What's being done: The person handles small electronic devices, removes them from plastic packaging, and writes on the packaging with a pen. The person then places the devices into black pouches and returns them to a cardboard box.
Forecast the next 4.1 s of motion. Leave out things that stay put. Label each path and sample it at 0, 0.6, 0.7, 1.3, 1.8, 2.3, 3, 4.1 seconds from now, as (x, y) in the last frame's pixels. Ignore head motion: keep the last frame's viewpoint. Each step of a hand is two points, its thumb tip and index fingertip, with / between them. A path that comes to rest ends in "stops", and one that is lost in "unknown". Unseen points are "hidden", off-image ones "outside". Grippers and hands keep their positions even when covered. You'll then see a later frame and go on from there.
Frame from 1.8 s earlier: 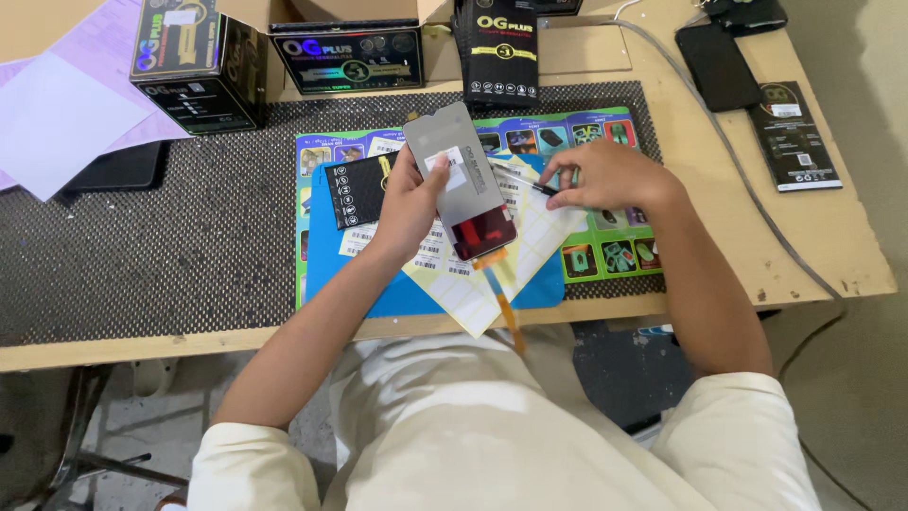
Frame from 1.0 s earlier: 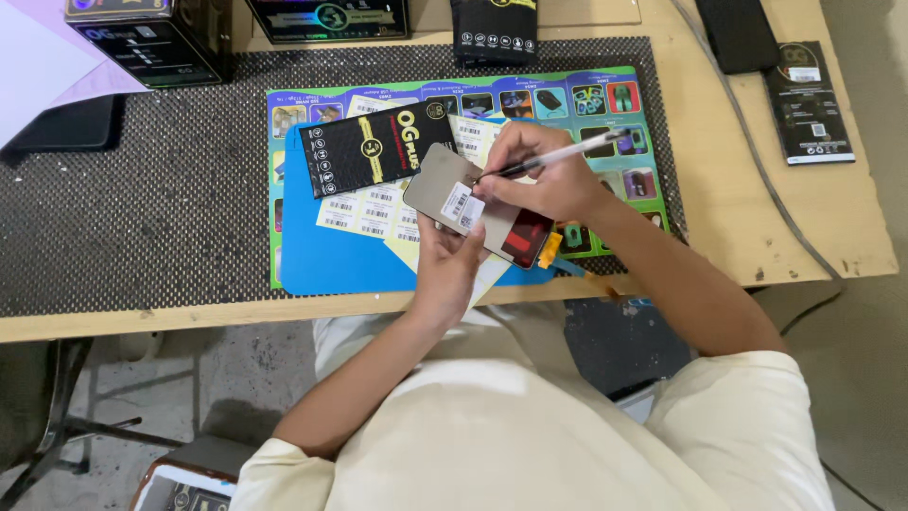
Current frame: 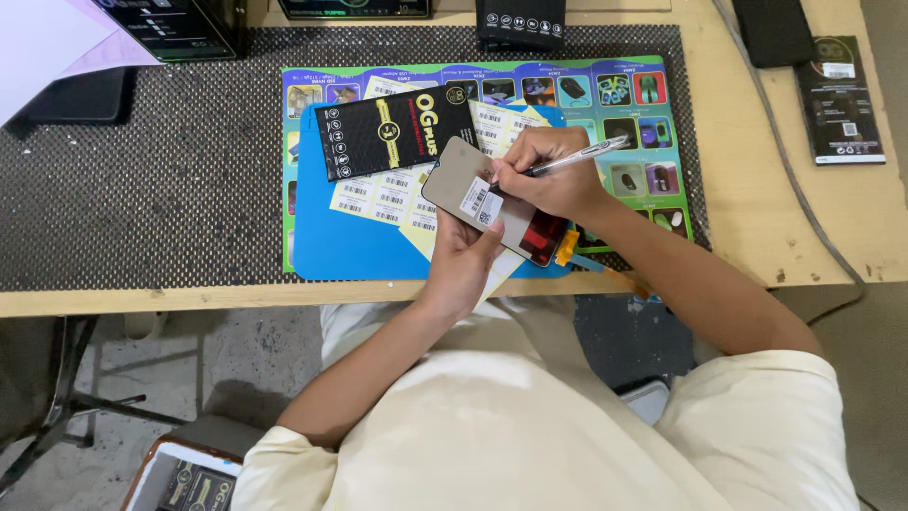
phone display panel with orange flex cable: (495, 202) (495, 202) (496, 201) (492, 202) (493, 202) (502, 200) (541, 144) (601, 38)
pen with black grip: (565, 160) (561, 161) (561, 160) (561, 160) (562, 158) (634, 72) (622, 150) (622, 150)
black OG Plus pouch: (394, 131) (394, 131) (394, 131) (394, 131) (394, 131) (394, 131) (394, 131) (469, 111)
left hand: (498, 225)/(468, 183) (499, 225)/(470, 183) (499, 225)/(468, 182) (497, 225)/(464, 181) (498, 226)/(470, 187) (500, 219)/(480, 190) (534, 146)/(539, 51) (506, 141)/(460, 35)
right hand: (495, 165)/(519, 178) (495, 161)/(520, 175) (494, 164)/(519, 178) (491, 160)/(516, 175) (495, 160)/(519, 175) (566, 82)/(593, 109) (564, 87)/(558, 36) (662, 27)/outside

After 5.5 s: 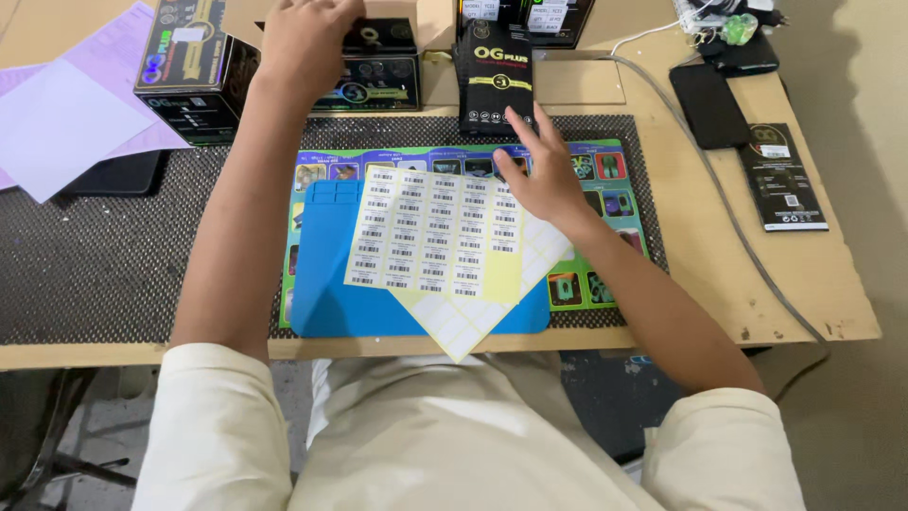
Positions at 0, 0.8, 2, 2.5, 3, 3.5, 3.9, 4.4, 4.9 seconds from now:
phone display panel with orange flex cable: hidden hidden hidden hidden (514, 151) (516, 198) (463, 146) (503, 136) (502, 137)
black OG Plus pouch: (499, 78) (507, 85) (440, 109) (417, 174) (434, 178) (385, 198) stops
open OG Plus cardboard box: (355, 60) (340, 71) (329, 113) stops
left hand: (323, 44)/(358, 17) (375, 107)/(363, 75) (420, 163)/(400, 79) (459, 202)/(438, 117) (459, 208)/(446, 125) (463, 196)/(486, 203) (440, 183)/(458, 157) (475, 220)/(490, 194) (462, 205)/(483, 228)
right hand: (498, 153)/(506, 110) (542, 137)/(545, 103) (499, 182)/(500, 163) (507, 208)/(504, 176) (526, 157)/(521, 176) (567, 136)/(562, 171) (483, 217)/(474, 185) (505, 195)/(508, 164) (504, 194)/(507, 160)

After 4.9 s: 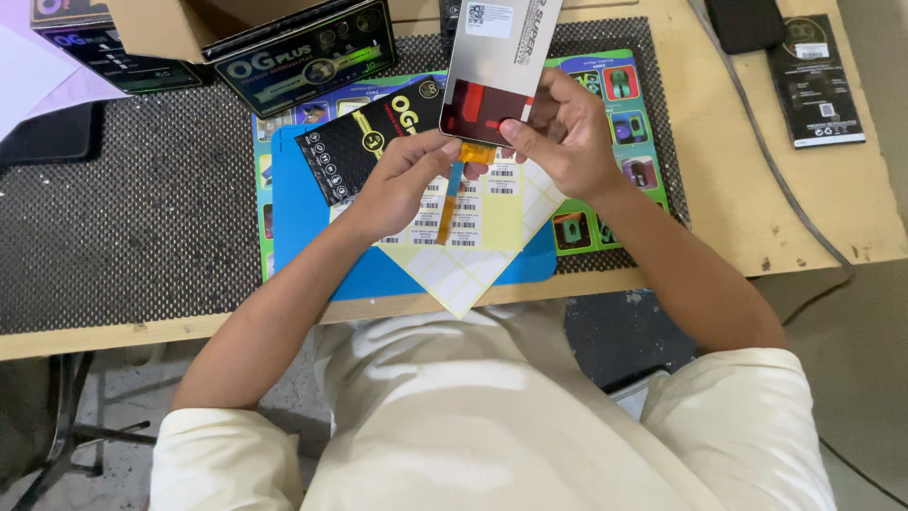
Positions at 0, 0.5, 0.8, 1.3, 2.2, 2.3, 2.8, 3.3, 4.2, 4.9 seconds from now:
phone display panel with orange flex cable: (499, 54) (485, 58) (482, 58) (511, 36) outside outside (568, 7) (510, 36) (457, 95) (417, 59)
left hand: (455, 145)/(481, 170) (471, 162)/(477, 181) (478, 161)/(484, 145) (456, 136)/(481, 170) (470, 184)/(486, 178) (476, 189)/(490, 178) (466, 182)/(489, 172) (480, 161)/(495, 134) (462, 154)/(468, 160) (351, 76)/(344, 59)
right hand: (505, 127)/(505, 83) (496, 134)/(491, 97) (491, 134)/(485, 100) (511, 110)/(511, 73) (578, 50)/(574, 35) (576, 51)/(574, 37) (561, 63)/(565, 30) (517, 96)/(513, 64) (494, 146)/(463, 120) (526, 77)/(529, 48)

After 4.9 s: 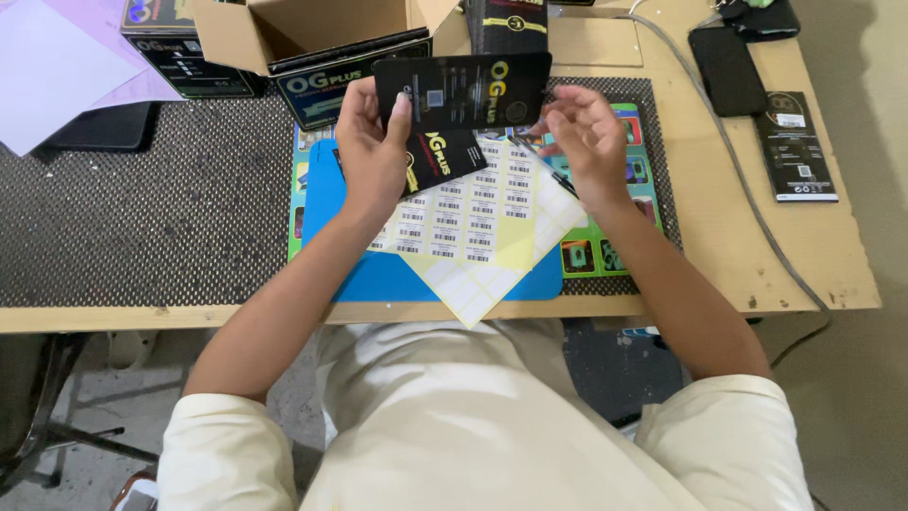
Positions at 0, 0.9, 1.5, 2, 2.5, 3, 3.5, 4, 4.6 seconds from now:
phone display panel with orange flex cable: (463, 92) (502, 115) (455, 35) (488, 81) (481, 90) (470, 100) (485, 163) (494, 159) (486, 125)
left hand: (405, 100)/(399, 86) (475, 170)/(475, 116) (433, 111)/(417, 97) (441, 154)/(435, 132) (436, 160)/(445, 101) (439, 140)/(438, 70) (446, 146)/(477, 124) (440, 128)/(465, 135) (434, 111)/(460, 116)
right hand: (550, 118)/(553, 95) (568, 106)/(574, 99) (538, 166)/(545, 167) (587, 136)/(587, 140) (586, 136)/(582, 142) (579, 118)/(579, 133) (571, 116)/(572, 128) (588, 113)/(587, 123) (590, 104)/(586, 111)

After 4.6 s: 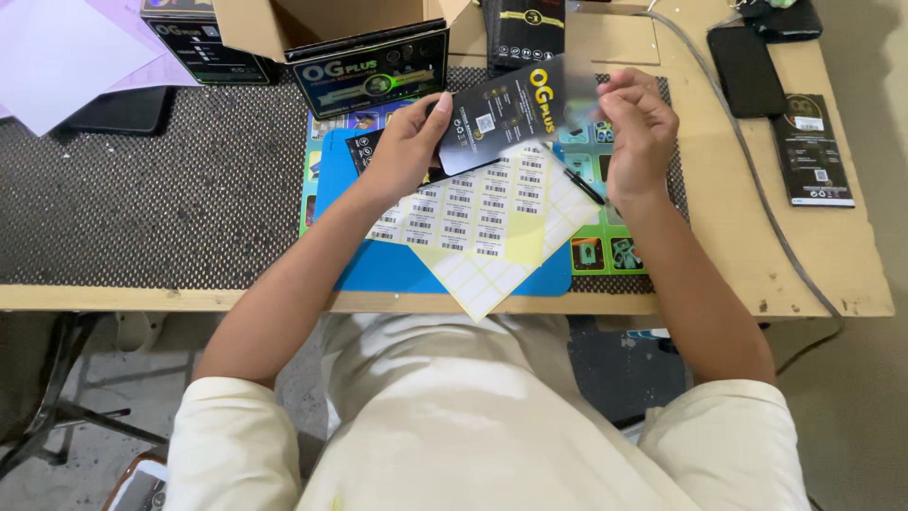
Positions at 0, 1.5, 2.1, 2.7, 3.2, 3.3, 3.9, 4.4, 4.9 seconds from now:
phone display panel with orange flex cable: (499, 116) (509, 95) (522, 135) (524, 166) (488, 106) (482, 98) (490, 82) (498, 90) (509, 103)
small white barcode sticker: hidden hidden hidden hidden hidden hidden (527, 204) (528, 205) (552, 166)
left hand: (448, 100)/(473, 106) (436, 99)/(465, 88) (463, 114)/(482, 172) (484, 154)/(506, 201) (481, 166)/(482, 100) (480, 158)/(475, 88) (483, 156)/(476, 94) (486, 169)/(484, 98) (489, 180)/(502, 118)
right hand: (605, 99)/(601, 105) (601, 89)/(612, 40) (575, 127)/(592, 119) (555, 132)/(568, 130) (529, 180)/(532, 179) (519, 208)/(518, 204) (523, 210)/(514, 202) (539, 215)/(529, 195) (554, 172)/(555, 159)

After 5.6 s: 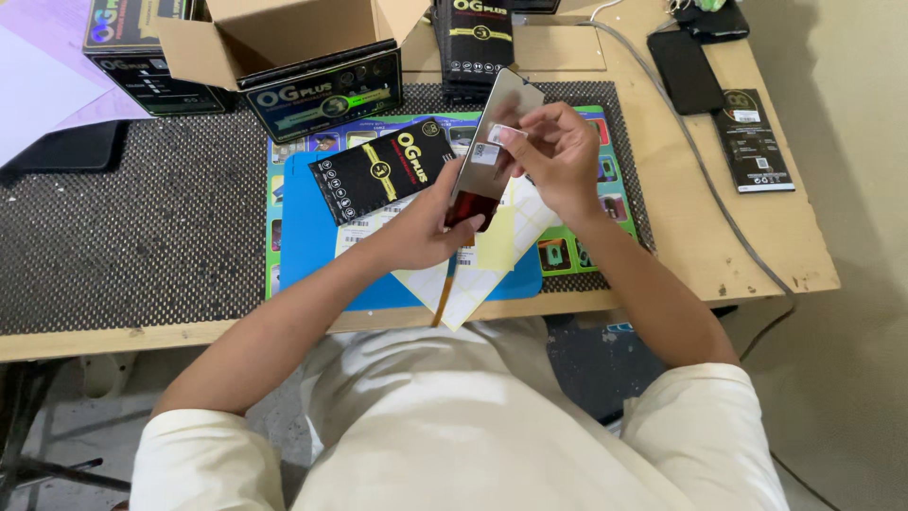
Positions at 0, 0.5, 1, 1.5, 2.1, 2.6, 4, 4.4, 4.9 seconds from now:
phone display panel with orange flex cable: (492, 150) (496, 147) (430, 177) (441, 164) (468, 189) (473, 228) (473, 243) stops
pen with black grip: hidden hidden hidden (521, 167) (558, 142) (517, 172) (504, 189) stops
small white barcode sticker: (505, 136) (504, 133) (435, 157) (440, 146) (459, 172) (457, 214) (451, 228) stops
left hand: (474, 222)/(482, 172) (487, 223)/(486, 179) (419, 132)/(440, 135) (425, 139)/(432, 160) (451, 181)/(437, 157) (441, 207)/(434, 175) (433, 215)/(435, 183) stops
right hand: (500, 133)/(520, 125) (520, 127)/(532, 108) (496, 141)/(491, 148) (532, 184)/(524, 169) (530, 137)/(538, 128) (475, 199)/(477, 183) (470, 201)/(486, 204) stops

